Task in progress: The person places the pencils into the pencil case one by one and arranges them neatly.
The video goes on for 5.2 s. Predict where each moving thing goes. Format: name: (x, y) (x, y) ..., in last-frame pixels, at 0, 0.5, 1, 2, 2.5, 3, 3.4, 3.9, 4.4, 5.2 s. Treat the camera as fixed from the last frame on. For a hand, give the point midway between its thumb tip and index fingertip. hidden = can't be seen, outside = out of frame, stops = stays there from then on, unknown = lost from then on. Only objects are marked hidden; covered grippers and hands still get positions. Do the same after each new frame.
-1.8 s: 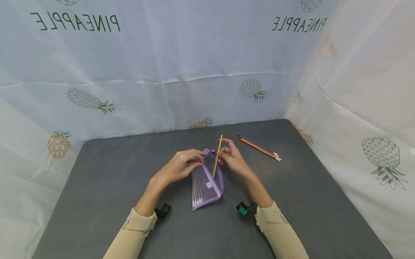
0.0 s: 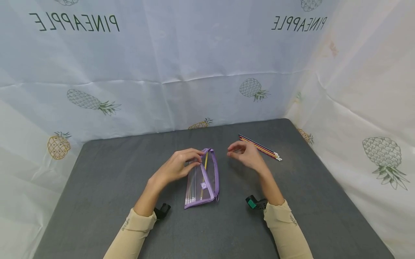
red striped pencil: (260, 148) (260, 148) (258, 149) (254, 144) (247, 145) (245, 148) (233, 148) (218, 157) (214, 160) (207, 168)
right hand: (229, 154) (265, 151) (262, 154) (256, 147) (247, 146) (245, 141) (234, 144) (219, 154) (214, 158) (207, 166)

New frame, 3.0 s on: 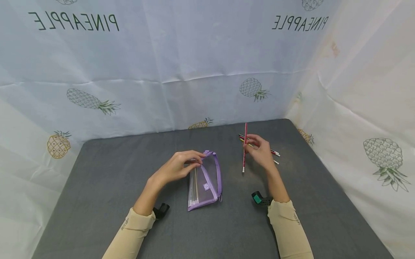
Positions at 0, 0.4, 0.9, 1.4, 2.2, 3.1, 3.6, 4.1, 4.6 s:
red striped pencil: (244, 148) (233, 149) (218, 157) (213, 160) (207, 169) (204, 174) stops
yellow pencil: (254, 148) (254, 148) (254, 148) (254, 148) (254, 148) (254, 148) (261, 154) (254, 148) (242, 148)
right hand: (245, 142) (234, 145) (218, 155) (213, 158) (207, 166) (260, 152) (258, 151) (249, 144) (237, 138)

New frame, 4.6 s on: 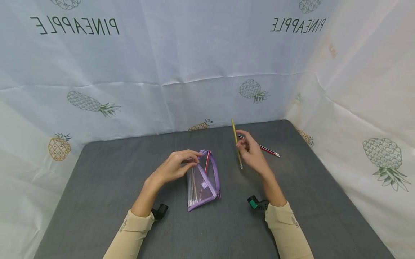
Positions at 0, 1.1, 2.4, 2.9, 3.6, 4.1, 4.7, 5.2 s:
yellow pencil: (237, 145) (219, 145) (227, 140) (223, 142) (226, 141) (221, 144) (224, 142) (218, 146)
right hand: (236, 139) (218, 145) (226, 140) (220, 144) (224, 142) (219, 145) (223, 143) (215, 148)

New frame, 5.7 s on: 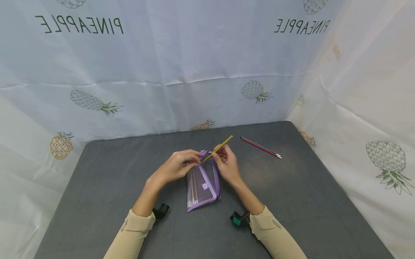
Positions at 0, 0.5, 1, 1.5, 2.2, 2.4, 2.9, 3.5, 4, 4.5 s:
yellow pencil: (217, 150) (216, 163) (213, 169) (211, 170) (205, 177) stops
right hand: (214, 153) (216, 161) (213, 168) (211, 169) (209, 174) (217, 162) (216, 160) (245, 149) (263, 150) (255, 151)

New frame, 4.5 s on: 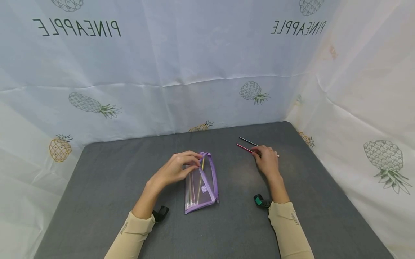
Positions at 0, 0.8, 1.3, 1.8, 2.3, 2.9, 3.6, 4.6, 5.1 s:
red striped pencil: (255, 154) (235, 147) (217, 155) (211, 165) (209, 170) (207, 176) stops
right hand: (253, 152) (233, 144) (217, 152) (211, 163) (210, 167) (211, 171) (212, 155) (235, 148) (259, 151)

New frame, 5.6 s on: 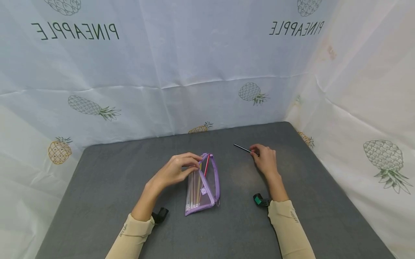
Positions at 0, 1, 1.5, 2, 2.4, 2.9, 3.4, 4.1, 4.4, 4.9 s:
dark blue pencil: (253, 153) (227, 150) (224, 143) (221, 146) (227, 143) (227, 145) (233, 140) (225, 143) (235, 139) (227, 144)
right hand: (252, 151) (227, 146) (223, 143) (221, 145) (227, 142) (226, 144) (234, 139) (226, 143) (233, 139) (226, 144)

